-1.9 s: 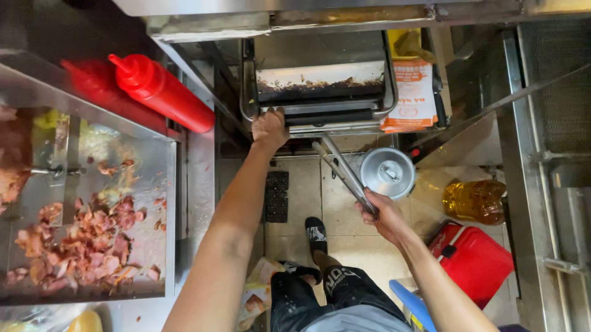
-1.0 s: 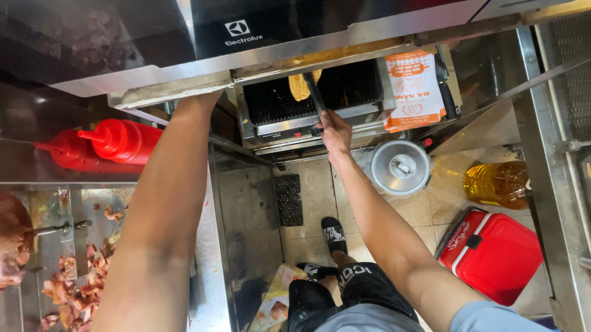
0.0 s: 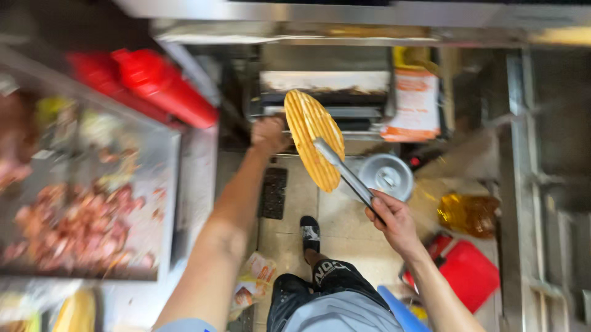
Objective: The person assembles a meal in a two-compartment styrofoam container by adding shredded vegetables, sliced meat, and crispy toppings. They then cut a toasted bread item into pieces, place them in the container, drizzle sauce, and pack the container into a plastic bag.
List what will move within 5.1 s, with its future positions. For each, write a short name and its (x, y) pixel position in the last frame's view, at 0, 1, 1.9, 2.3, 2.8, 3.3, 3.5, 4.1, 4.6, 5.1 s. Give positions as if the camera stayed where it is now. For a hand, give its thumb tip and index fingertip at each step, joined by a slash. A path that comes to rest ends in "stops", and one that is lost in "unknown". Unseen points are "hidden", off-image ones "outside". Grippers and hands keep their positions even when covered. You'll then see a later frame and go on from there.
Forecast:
metal tongs: (345, 173) outside outside outside outside outside outside outside outside outside
toasted flattened bread: (314, 138) outside outside outside outside outside outside outside outside outside
red-handled scissors: hidden (120, 304) outside outside outside outside outside outside outside outside
sandwich press lid: (323, 88) (205, 327) stops
left hand: (285, 142)/(277, 128) outside outside outside outside outside outside outside outside outside
right hand: (376, 201)/(367, 191) (154, 312)/(126, 295) outside outside outside outside outside outside outside outside

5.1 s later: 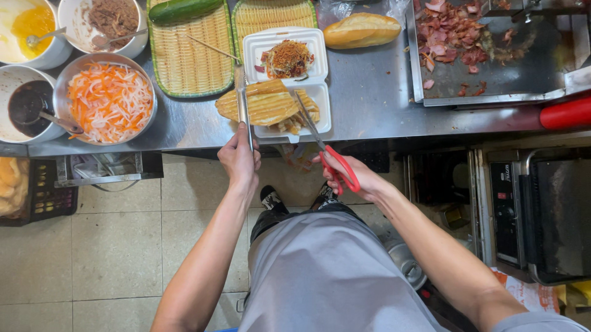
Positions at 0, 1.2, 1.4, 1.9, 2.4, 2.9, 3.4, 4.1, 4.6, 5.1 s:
metal tongs: (243, 109) (244, 110) (250, 113) (267, 104) (276, 106) (245, 104) (244, 106) (250, 111) (260, 109) (248, 98)
toasted flattened bread: (259, 103) (254, 108) (260, 113) (273, 104) (298, 106) (267, 98) (263, 99) (269, 109) (280, 115) (267, 91)
red-handled scissors: (324, 148) (301, 145) (296, 138) (313, 145) (326, 138) (314, 153) (306, 149) (304, 139) (329, 146) (328, 159)
left hand: (242, 125)/(255, 138) (242, 126)/(255, 138) (247, 131)/(258, 146) (264, 123)/(275, 139) (273, 127)/(284, 137) (245, 123)/(259, 137) (246, 125)/(261, 141) (249, 131)/(263, 145) (250, 129)/(257, 147) (246, 119)/(258, 133)
right hand: (324, 152)/(312, 161) (301, 151)/(294, 163) (296, 143)/(288, 157) (317, 151)/(303, 164) (329, 144)/(315, 155) (319, 155)/(306, 167) (311, 152)/(298, 164) (304, 147)/(298, 159) (331, 158)/(323, 160) (328, 164)/(318, 168)

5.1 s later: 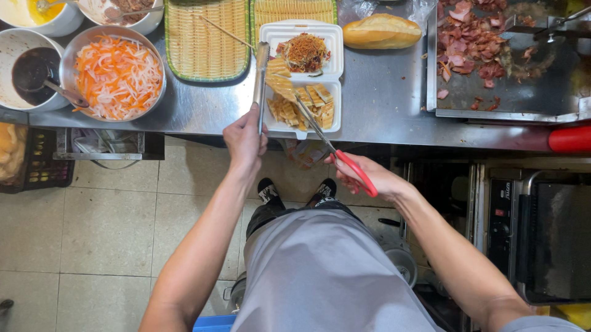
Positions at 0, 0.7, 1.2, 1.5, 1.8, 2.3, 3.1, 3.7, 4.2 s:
metal tongs: (260, 85) (289, 102) (281, 103) (265, 123) (258, 133) (234, 130) (243, 139) (240, 117) (400, 105)
toasted flattened bread: (280, 79) (300, 99) (293, 100) hidden hidden hidden hidden hidden hidden
red-handled scissors: (336, 154) (326, 137) (318, 138) (312, 137) (305, 136) (317, 142) (344, 168) (338, 154) (414, 118)
left hand: (256, 106)/(267, 121) (285, 124)/(295, 134) (279, 124)/(291, 138) (261, 147)/(273, 156) (252, 154)/(258, 158) (232, 148)/(227, 144) (240, 158)/(238, 148) (241, 144)/(238, 136) (389, 127)/(379, 117)
right hand: (336, 159)/(324, 162) (326, 142)/(316, 154) (319, 145)/(307, 156) (311, 145)/(304, 156) (303, 143)/(299, 154) (314, 152)/(318, 163) (337, 183)/(348, 169) (332, 173)/(343, 159) (403, 128)/(425, 116)

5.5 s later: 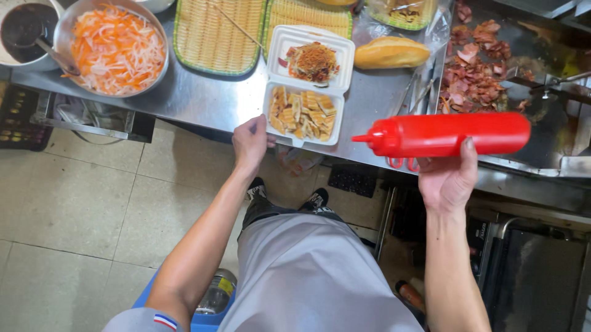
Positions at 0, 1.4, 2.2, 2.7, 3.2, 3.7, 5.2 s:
red squeeze bottle: (448, 136) (377, 95) (395, 101) (375, 92) (372, 129) (488, 218) outside
left hand: (260, 115)/(262, 115) (262, 118)/(267, 112) (263, 117)/(267, 112) (260, 117)/(266, 113) (364, 152)/(354, 124) (479, 237)/(492, 195) outside
right hand: (480, 149)/(470, 129) (365, 106)/(404, 85) (381, 109)/(423, 90) (364, 100)/(396, 81) (406, 146)/(386, 133) (428, 220)/(458, 212) outside

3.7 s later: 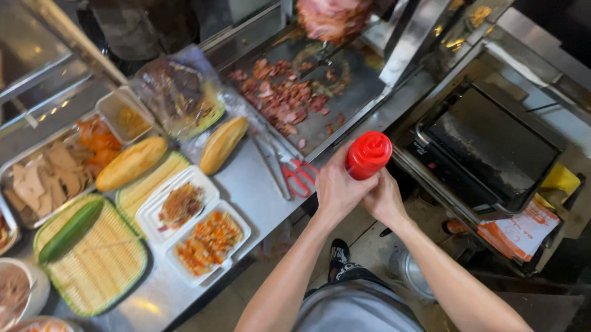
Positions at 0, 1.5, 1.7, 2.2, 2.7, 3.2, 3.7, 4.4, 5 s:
red squeeze bottle: (368, 155) (472, 63) stops
red squeeze bottle: hidden outside outside outside (338, 224) (250, 222) (251, 206) (267, 186) (285, 156)
left hand: (377, 171)/(353, 139) outside outside outside (365, 245)/(324, 217) (235, 269)/(223, 264) (235, 259)/(233, 250) stops
right hand: (357, 186)/(364, 161) outside outside outside (374, 195)/(337, 196) (251, 236)/(260, 186) (250, 222)/(249, 181) (257, 195)/(259, 149) (281, 171)/(293, 128)

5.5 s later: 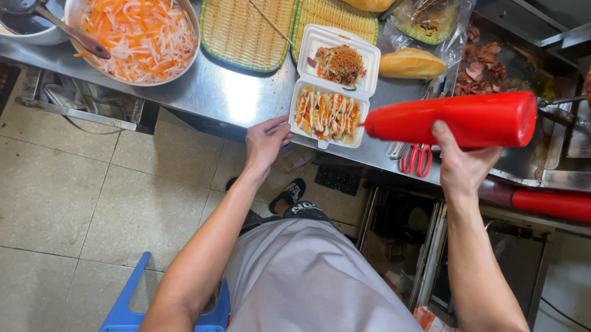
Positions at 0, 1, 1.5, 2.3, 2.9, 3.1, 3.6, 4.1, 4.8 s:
white styrofoam container: (333, 87) (333, 87) (333, 87) (333, 87) (333, 87) (333, 87) (333, 87) (333, 87) (338, 62)
red squeeze bottle: (450, 121) (433, 116) (428, 123) (546, 264) outside outside hidden hidden hidden
left hand: (288, 126)/(287, 117) (321, 141)/(325, 144) (309, 153)/(313, 157) (530, 295)/(542, 249) outside outside (492, 268)/(482, 265) (350, 148)/(354, 145) (284, 102)/(283, 97)
right hand: (440, 118)/(470, 105) (415, 126)/(456, 111) (422, 125)/(441, 117) (481, 281)/(500, 276) outside outside outside (464, 124)/(459, 111) (387, 75)/(381, 61)

